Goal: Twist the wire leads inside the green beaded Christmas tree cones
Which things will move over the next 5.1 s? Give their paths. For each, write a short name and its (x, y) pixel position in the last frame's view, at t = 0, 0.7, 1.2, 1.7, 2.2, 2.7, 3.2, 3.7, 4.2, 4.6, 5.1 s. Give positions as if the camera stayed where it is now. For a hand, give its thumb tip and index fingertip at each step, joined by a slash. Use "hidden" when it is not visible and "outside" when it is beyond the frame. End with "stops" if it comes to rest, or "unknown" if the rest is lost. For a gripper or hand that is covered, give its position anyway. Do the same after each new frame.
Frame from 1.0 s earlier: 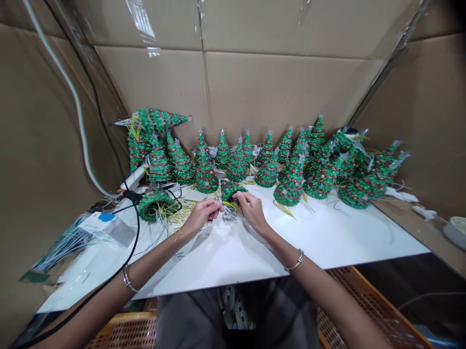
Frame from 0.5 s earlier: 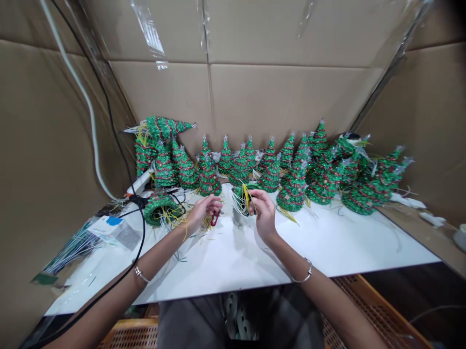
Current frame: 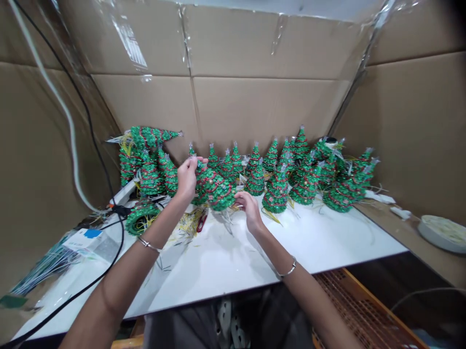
green beaded Christmas tree: (217, 189) (287, 209) (317, 209) (331, 202) stops
green beaded Christmas tree: (344, 191) (344, 190) (379, 174) outside (312, 170) (240, 187) (220, 194) (214, 195) (219, 196) stops
left hand: (198, 157)/(206, 160) (310, 170)/(314, 180) (345, 177)/(345, 187) (355, 179)/(353, 182) (215, 148)/(219, 140) (250, 227)/(243, 224) (219, 211)/(223, 218) (215, 204)/(221, 209) (226, 218)/(222, 212) (226, 216)/(226, 219) (218, 207)/(220, 206)
right hand: (240, 193)/(235, 199) (364, 165)/(362, 166) (420, 139)/(416, 139) outside (330, 107)/(338, 109) (229, 142)/(234, 139) (214, 171)/(213, 168) (220, 182)/(219, 183) (222, 205)/(221, 206) (226, 205)/(225, 203) (228, 205)/(225, 203)

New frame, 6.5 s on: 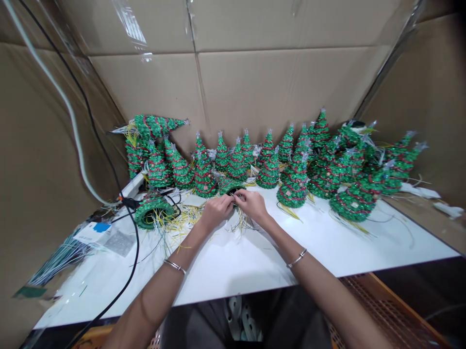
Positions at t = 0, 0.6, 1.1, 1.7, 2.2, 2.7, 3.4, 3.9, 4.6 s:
right hand: (236, 196)/(234, 197) (233, 198)/(230, 196) (229, 199)/(230, 198) (232, 203)/(231, 204) (230, 202)/(232, 202) (235, 201)/(233, 202) (233, 200)/(232, 202) (233, 203)/(231, 201) (231, 206)/(228, 198)

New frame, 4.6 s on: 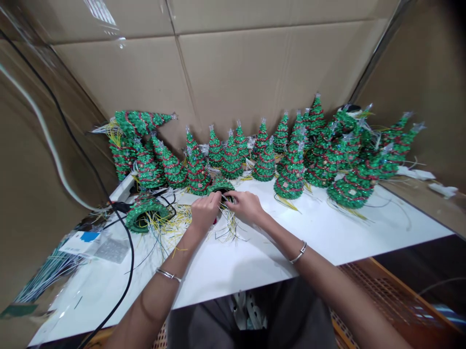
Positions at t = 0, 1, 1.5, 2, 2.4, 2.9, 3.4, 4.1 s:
left hand: (219, 198)/(219, 196) (218, 199)/(220, 195) (214, 195)/(214, 194) (214, 198)/(217, 198) (218, 202)/(218, 199) (215, 207)/(214, 199) (215, 211)/(216, 204) (218, 206)/(218, 206)
right hand: (227, 202)/(224, 195) (223, 207)/(221, 206) (223, 217)/(223, 211) (224, 209)/(224, 206) (222, 206)/(218, 200) (223, 206)/(217, 199) (221, 212)/(223, 205) (229, 208)/(226, 203)

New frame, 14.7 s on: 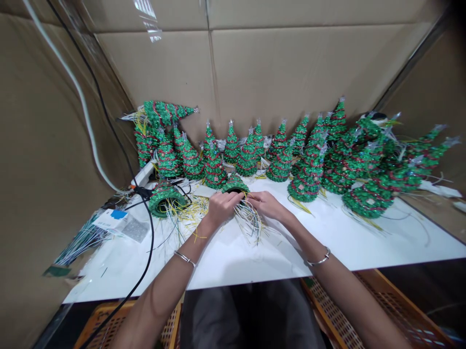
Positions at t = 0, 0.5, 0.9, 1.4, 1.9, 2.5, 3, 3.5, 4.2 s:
right hand: (247, 199)/(252, 207) (247, 198)/(251, 206) (250, 198)/(250, 207) (248, 200)/(251, 209) (248, 199)/(250, 208) (246, 199)/(251, 207) (245, 199)/(248, 204) (250, 200)/(241, 185) (245, 199)/(241, 199)

